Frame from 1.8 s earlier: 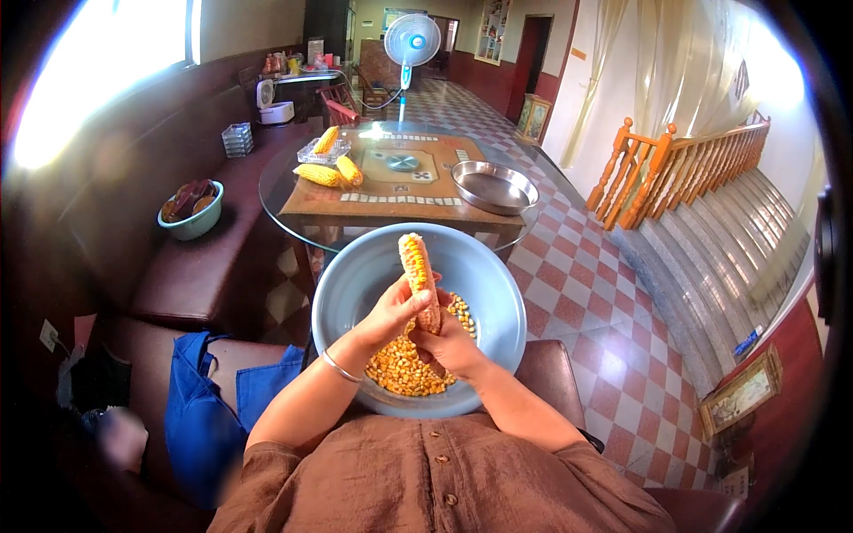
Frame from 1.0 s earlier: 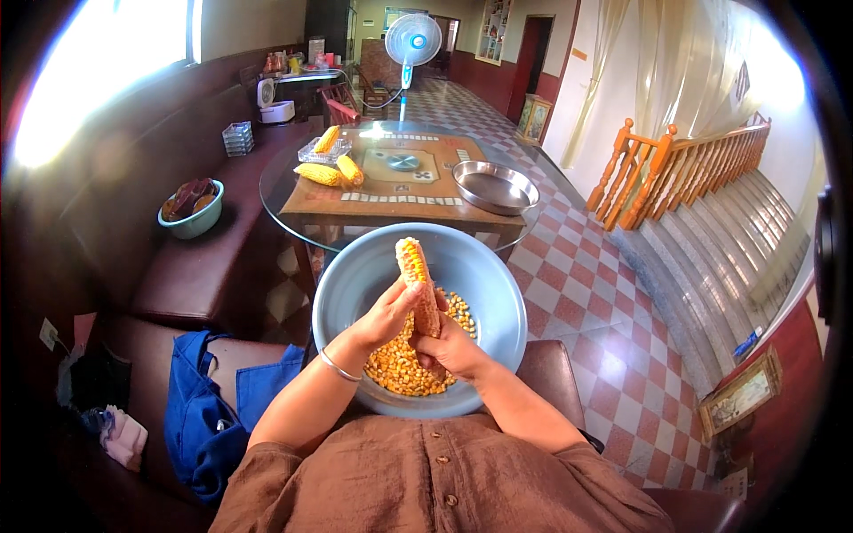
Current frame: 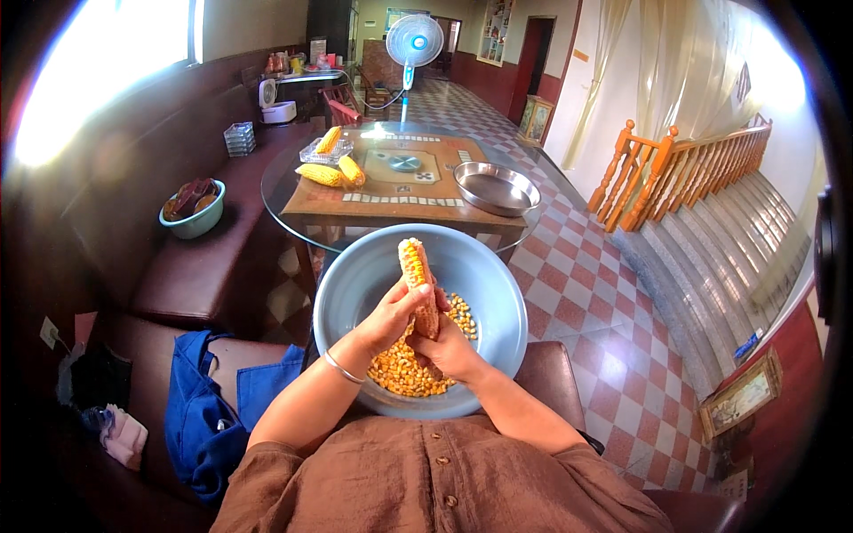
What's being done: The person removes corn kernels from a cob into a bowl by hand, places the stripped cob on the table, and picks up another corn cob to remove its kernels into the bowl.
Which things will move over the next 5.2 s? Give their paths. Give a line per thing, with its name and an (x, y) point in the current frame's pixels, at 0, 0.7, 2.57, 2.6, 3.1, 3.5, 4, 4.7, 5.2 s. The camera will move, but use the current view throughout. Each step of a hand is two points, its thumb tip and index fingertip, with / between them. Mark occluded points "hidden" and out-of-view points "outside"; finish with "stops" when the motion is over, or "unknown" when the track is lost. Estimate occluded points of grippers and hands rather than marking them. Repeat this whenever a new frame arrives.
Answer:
mostly stripped corn cob: (418, 288) (410, 300) (421, 307) (419, 307) (419, 308) (424, 309) stops
left hand: (426, 284)/(436, 280) (397, 260)/(429, 274) (405, 266)/(435, 299) (405, 265)/(435, 299) (405, 268)/(434, 297) (412, 269)/(440, 299) (415, 271)/(443, 298) (419, 273)/(445, 297) (424, 277)/(448, 290)
right hand: (408, 335)/(409, 328) (408, 253)/(427, 221) (429, 270)/(409, 271) (429, 270)/(409, 271) (433, 268)/(410, 277) (438, 263)/(414, 270) (442, 261)/(415, 272) (451, 258)/(419, 275) (455, 255)/(420, 277)

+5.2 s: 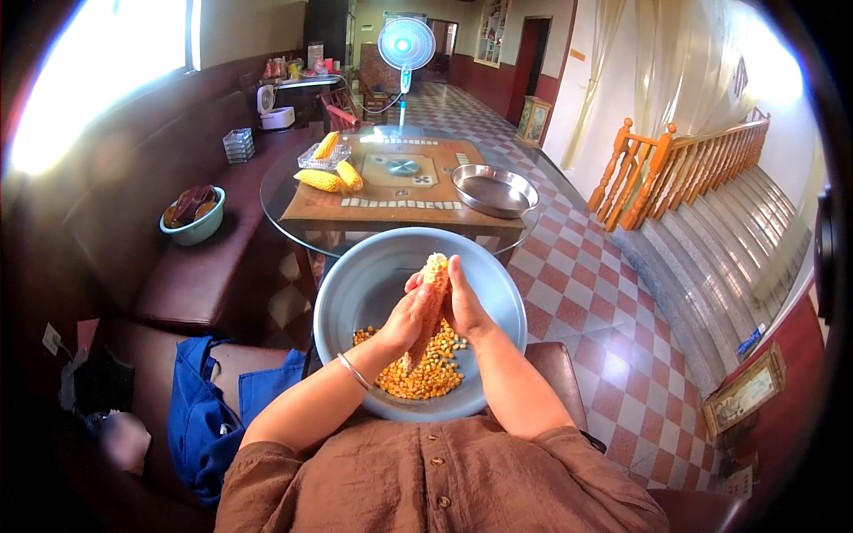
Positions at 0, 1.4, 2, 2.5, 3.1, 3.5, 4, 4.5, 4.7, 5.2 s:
mostly stripped corn cob: (428, 309) (436, 293) (442, 296) (433, 292) (407, 327) (408, 339) (403, 322) (469, 191) (456, 212) (427, 194)
large yellow corn cob: (319, 180) (319, 180) (319, 180) (319, 180) (319, 175) (313, 182) (362, 179) (382, 203) (386, 205) (434, 198)
left hand: (422, 280)/(447, 293) (427, 284)/(447, 296) (434, 299)/(437, 303) (412, 224)/(412, 216) (324, 194)/(333, 174) (321, 197)/(321, 194) (330, 192)/(341, 193) (346, 231)/(369, 226) (356, 233)/(370, 226) (393, 196)/(394, 186)
right hand: (452, 257)/(418, 281) (460, 254)/(434, 252) (460, 255)/(434, 252) (440, 253)/(426, 253) (398, 298)/(390, 296) (400, 309)/(392, 309) (419, 284)/(411, 278) (496, 185)/(492, 188) (472, 202)/(467, 207) (449, 203)/(438, 209)

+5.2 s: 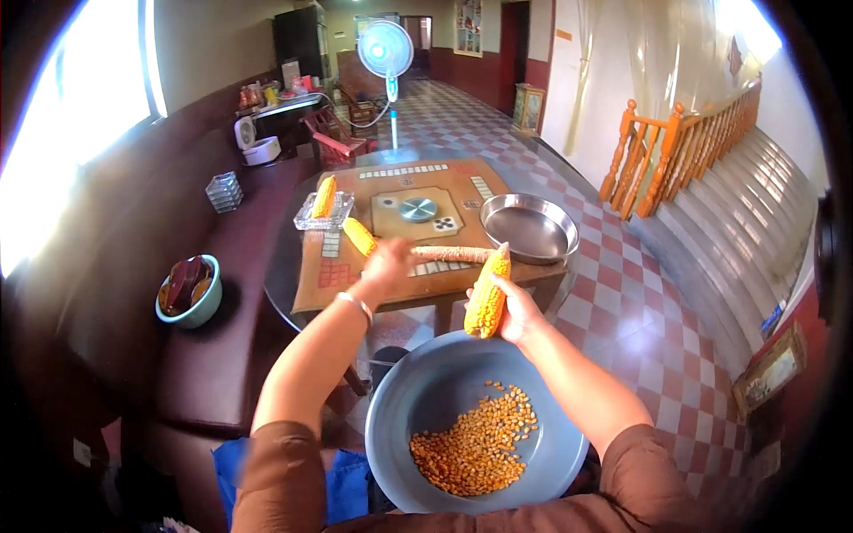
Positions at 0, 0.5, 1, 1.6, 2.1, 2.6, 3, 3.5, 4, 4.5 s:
large yellow corn cob: (488, 293) (509, 310) (522, 400) (496, 405) (493, 403) (492, 416) (494, 420) (492, 420) (492, 422) (502, 417)
small yellow corn cob: (360, 237) (368, 269) (473, 473) (512, 503) stops
left hand: (422, 268)/(419, 250) (351, 273)/(350, 272) (453, 437)/(444, 425) (476, 408)/(482, 410) (461, 408)/(479, 418) (480, 419)/(485, 426) (470, 412)/(485, 432) (476, 417)/(481, 432) (489, 425)/(489, 429) (488, 419)/(493, 428)
right hand: (495, 276)/(480, 280) (515, 286)/(487, 291) (522, 347)/(492, 331) (487, 354)/(451, 357) (478, 370)/(464, 355) (484, 369)/(463, 363) (489, 372)/(463, 367) (482, 385)/(466, 364) (476, 388)/(468, 361) (490, 380)/(473, 367)

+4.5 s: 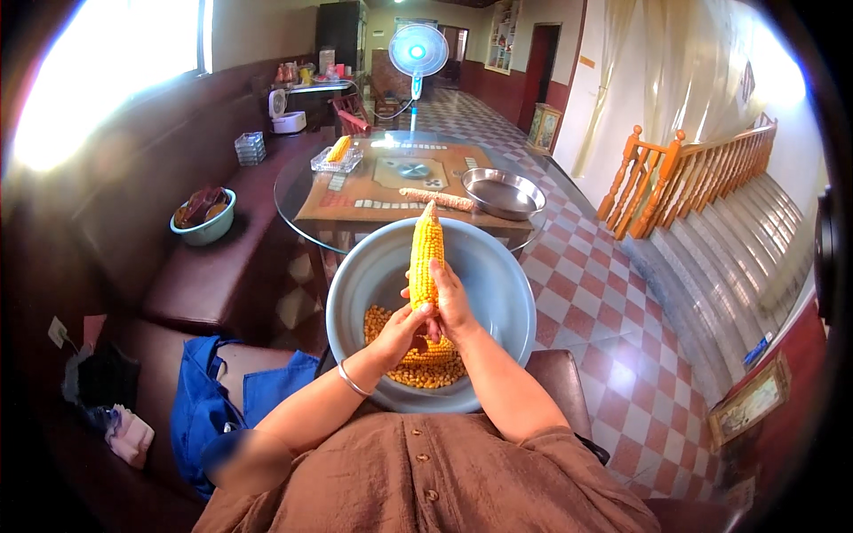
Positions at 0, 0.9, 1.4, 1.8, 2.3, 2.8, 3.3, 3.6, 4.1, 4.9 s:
large yellow corn cob: (426, 259) (441, 283) (442, 283) (423, 264) (445, 263) (436, 275) (437, 268) (433, 271) (440, 275) (441, 267)
left hand: (427, 303)/(433, 322) (446, 333)/(440, 310) (448, 337)/(450, 319) (435, 309)/(426, 291) (415, 295)/(439, 300) (405, 299)/(434, 322) (427, 306)/(436, 330) (440, 318)/(439, 329) (419, 300)/(433, 329) (427, 309)/(433, 330)
right hand: (433, 264)/(422, 260) (429, 269)/(438, 258) (431, 273)/(432, 260) (413, 273)/(425, 260) (464, 250)/(442, 250) (451, 265)/(424, 274) (454, 267)/(438, 258) (449, 271)/(435, 262) (453, 275)/(440, 265) (449, 278)/(451, 255)

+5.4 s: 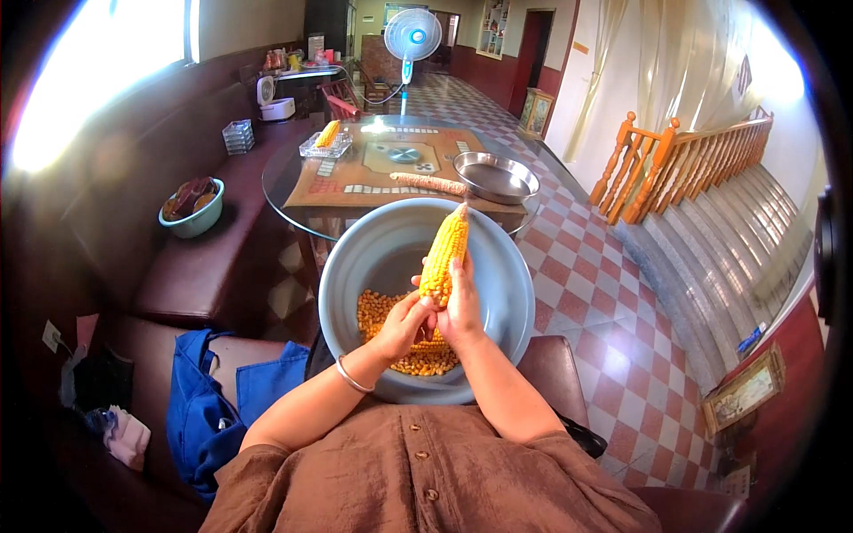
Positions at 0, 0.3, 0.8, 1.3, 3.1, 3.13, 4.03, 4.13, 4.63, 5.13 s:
large yellow corn cob: (444, 257) (437, 257) (443, 257) (437, 254) (446, 268) (447, 268) (505, 239) (500, 244) (514, 278) (467, 255)
large blue plastic bowl: (426, 301) (426, 301) (426, 301) (426, 301) (426, 301) (426, 301) (443, 308) (444, 307) (458, 287) (418, 304)
left hand: (426, 298)/(437, 311) (420, 295)/(434, 316) (425, 296)/(437, 304) (422, 297)/(430, 308) (432, 308)/(436, 323) (433, 309)/(437, 323) (433, 225)/(434, 233) (428, 232)/(431, 237) (457, 251)/(466, 244) (398, 250)/(411, 240)
right hand: (458, 259)/(450, 244) (450, 263)/(447, 244) (454, 262)/(446, 246) (439, 265)/(435, 251) (454, 264)/(436, 266) (455, 265)/(437, 267) (509, 238)/(498, 240) (501, 243)/(495, 245) (509, 283)/(519, 277) (458, 256)/(465, 253)

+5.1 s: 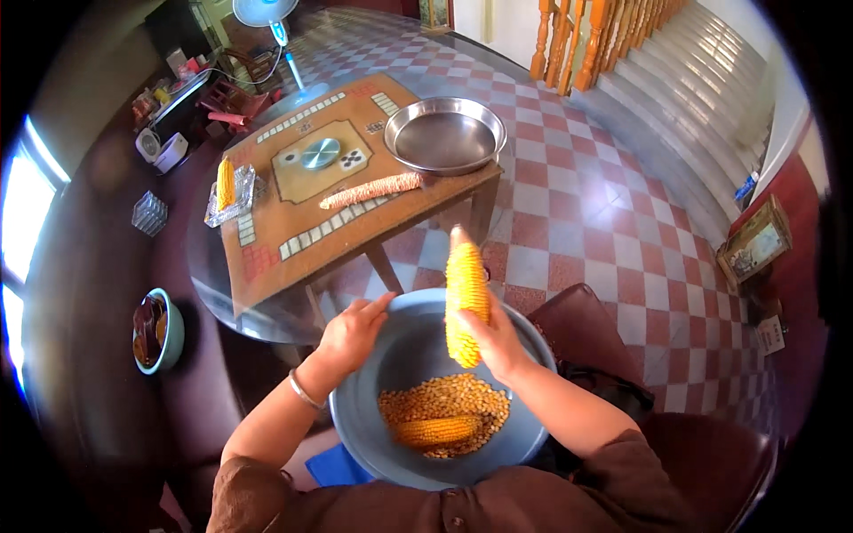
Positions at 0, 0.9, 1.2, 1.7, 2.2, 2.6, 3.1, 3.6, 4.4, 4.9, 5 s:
large yellow corn cob: (467, 298) (464, 343) (466, 338) (470, 354) (484, 394) (459, 385) (476, 392) (471, 395) (473, 392) stops
large blue plastic bowl: (443, 389) (436, 403) (436, 403) (415, 386) (443, 427) stops
left hand: (383, 318)/(390, 298) (453, 426)/(452, 423) (464, 416)/(464, 414) (486, 452)/(481, 439) (493, 489)/(493, 464) (488, 493)/(494, 472) (466, 445)/(476, 438) (474, 447)/(478, 435) (465, 439)/(452, 412) (467, 437)/(476, 430) (468, 438)/(476, 430)
right hand: (460, 314)/(461, 289) (469, 351)/(463, 330) (476, 347)/(463, 329) (475, 366)/(470, 342) (490, 407)/(479, 380) (467, 396)/(445, 380) (489, 402)/(464, 390) (479, 407)/(459, 399) (482, 394)/(465, 387) (496, 401)/(466, 390) (495, 401)/(465, 391)

